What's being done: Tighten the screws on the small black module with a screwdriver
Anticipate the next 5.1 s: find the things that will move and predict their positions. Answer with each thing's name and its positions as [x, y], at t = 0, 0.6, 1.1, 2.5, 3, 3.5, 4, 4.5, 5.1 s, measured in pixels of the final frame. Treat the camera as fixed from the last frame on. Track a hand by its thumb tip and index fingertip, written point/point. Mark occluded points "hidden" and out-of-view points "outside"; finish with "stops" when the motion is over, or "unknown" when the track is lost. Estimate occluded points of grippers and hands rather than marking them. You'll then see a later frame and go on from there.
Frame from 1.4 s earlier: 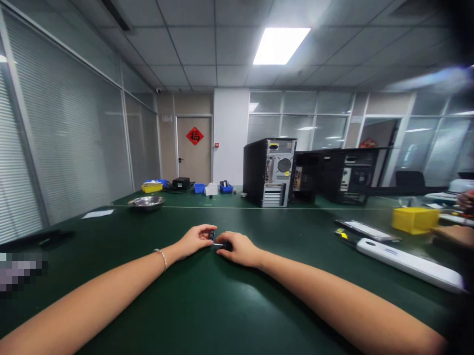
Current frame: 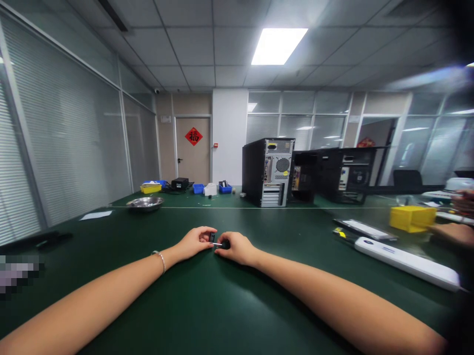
thin silver screwdriver: [218, 245] [222, 239] [222, 239] hidden [223, 264] [223, 264] [221, 236] stops
left hand: [215, 247]/[218, 233] [219, 249]/[222, 235] [219, 244]/[222, 234] [213, 231]/[217, 227] [215, 234]/[219, 232] [212, 234]/[216, 227] [214, 240]/[218, 233] stops
right hand: [217, 252]/[218, 246] [219, 242]/[218, 236] [218, 242]/[216, 238] [218, 239]/[219, 240] [216, 241]/[216, 245] [220, 257]/[213, 257] [224, 238]/[219, 238] stops

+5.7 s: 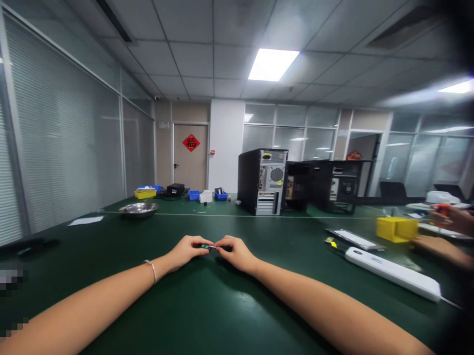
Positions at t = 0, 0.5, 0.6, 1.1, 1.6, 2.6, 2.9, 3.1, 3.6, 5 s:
small black module with green circuit board: [205, 247] [207, 247] [206, 246] [200, 239] [205, 241] [212, 247] [207, 245] [208, 245] [208, 246] [202, 255]
left hand: [210, 251]/[214, 245] [210, 252]/[215, 245] [211, 252]/[215, 245] [208, 241]/[205, 235] [210, 243]/[214, 238] [212, 247]/[215, 242] [212, 243]/[209, 240] [211, 239]/[210, 241] [211, 241]/[209, 241] [209, 272]/[210, 257]
right hand: [218, 248]/[212, 248] [217, 249]/[213, 249] [217, 248]/[213, 249] [219, 246]/[215, 248] [220, 244]/[216, 245] [218, 247]/[214, 248] [220, 244]/[216, 245] [220, 243]/[217, 245] [220, 243]/[217, 245] [212, 265]/[212, 258]

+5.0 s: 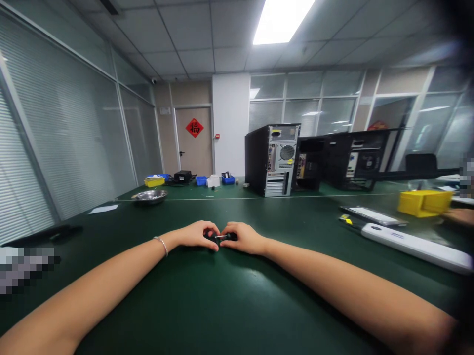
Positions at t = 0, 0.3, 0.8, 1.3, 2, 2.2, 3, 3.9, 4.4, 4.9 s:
small black module with green circuit board: [211, 237] [210, 238] [218, 233] [218, 232] [221, 227] [221, 228] [219, 227] [216, 225] stops
thin silver screwdriver: [221, 237] [221, 236] [223, 231] [224, 229] hidden hidden hidden [223, 226] stops
black plastic housing: [230, 237] [231, 236] [232, 231] [232, 231] [232, 227] [232, 227] [232, 225] [226, 232] stops
left hand: [219, 251]/[220, 238] [213, 258]/[218, 240] [219, 240]/[218, 235] [225, 244]/[221, 235] [226, 239]/[223, 225] [225, 239]/[222, 224] [224, 230]/[222, 225] [219, 235]/[221, 222] [219, 230]/[223, 223] [221, 229]/[223, 223]
right hand: [221, 245]/[222, 239] [221, 244]/[222, 238] [222, 238]/[222, 233] [222, 236]/[223, 231] [223, 231]/[223, 226] [223, 231]/[223, 226] [222, 230]/[223, 222] [224, 226]/[226, 232] stops

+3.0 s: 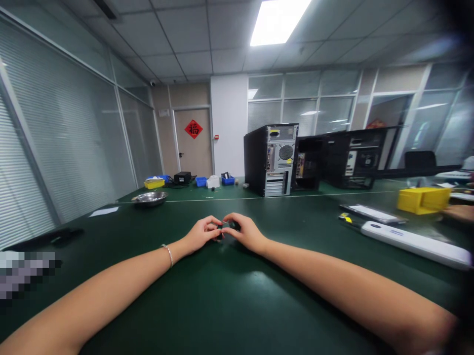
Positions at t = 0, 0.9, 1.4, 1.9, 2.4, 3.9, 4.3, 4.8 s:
left hand: [225, 231]/[223, 226] [219, 235]/[221, 223] [220, 230]/[223, 224] [221, 230]/[223, 224] [223, 231]/[224, 227] [219, 223]/[217, 219] stops
right hand: [223, 230]/[223, 223] [225, 226]/[226, 233] [226, 225]/[229, 231] [226, 225]/[227, 230] [224, 226]/[225, 233] [228, 226]/[223, 227] stops

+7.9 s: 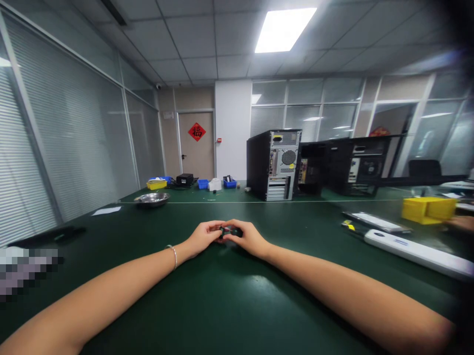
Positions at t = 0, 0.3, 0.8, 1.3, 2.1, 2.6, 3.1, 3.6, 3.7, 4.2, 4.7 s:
left hand: [227, 232]/[230, 224] [224, 233]/[229, 225] [220, 226]/[224, 223] [222, 232]/[226, 225] [224, 231]/[225, 227] [224, 232]/[225, 227] [219, 223]/[223, 223] [224, 233]/[225, 222] stops
right hand: [224, 237]/[221, 227] [225, 236]/[222, 226] [228, 226]/[225, 227] [228, 229]/[229, 234] stops

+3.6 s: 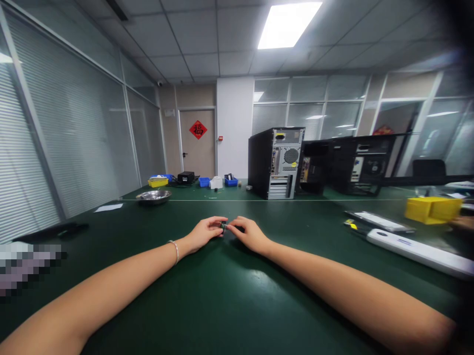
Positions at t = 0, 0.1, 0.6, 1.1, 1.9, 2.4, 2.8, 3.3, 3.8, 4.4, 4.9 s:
black plastic housing: [231, 235] [231, 235] [231, 235] [231, 235] [231, 235] [231, 235] [235, 233] [236, 230] stops
left hand: [225, 231]/[227, 220] [225, 229]/[222, 220] [225, 228]/[224, 222] [226, 229]/[225, 224] [226, 233]/[222, 223] [228, 240]/[231, 229] [225, 240]/[225, 231] [225, 237]/[224, 225] [229, 238]/[227, 224] stops
right hand: [229, 227]/[227, 231] [229, 226]/[228, 230] [229, 227]/[229, 231] [229, 227]/[227, 231] [231, 225]/[230, 229] [231, 227]/[230, 230] [232, 237]/[227, 231] [231, 235]/[229, 230] [228, 229]/[227, 224] stops

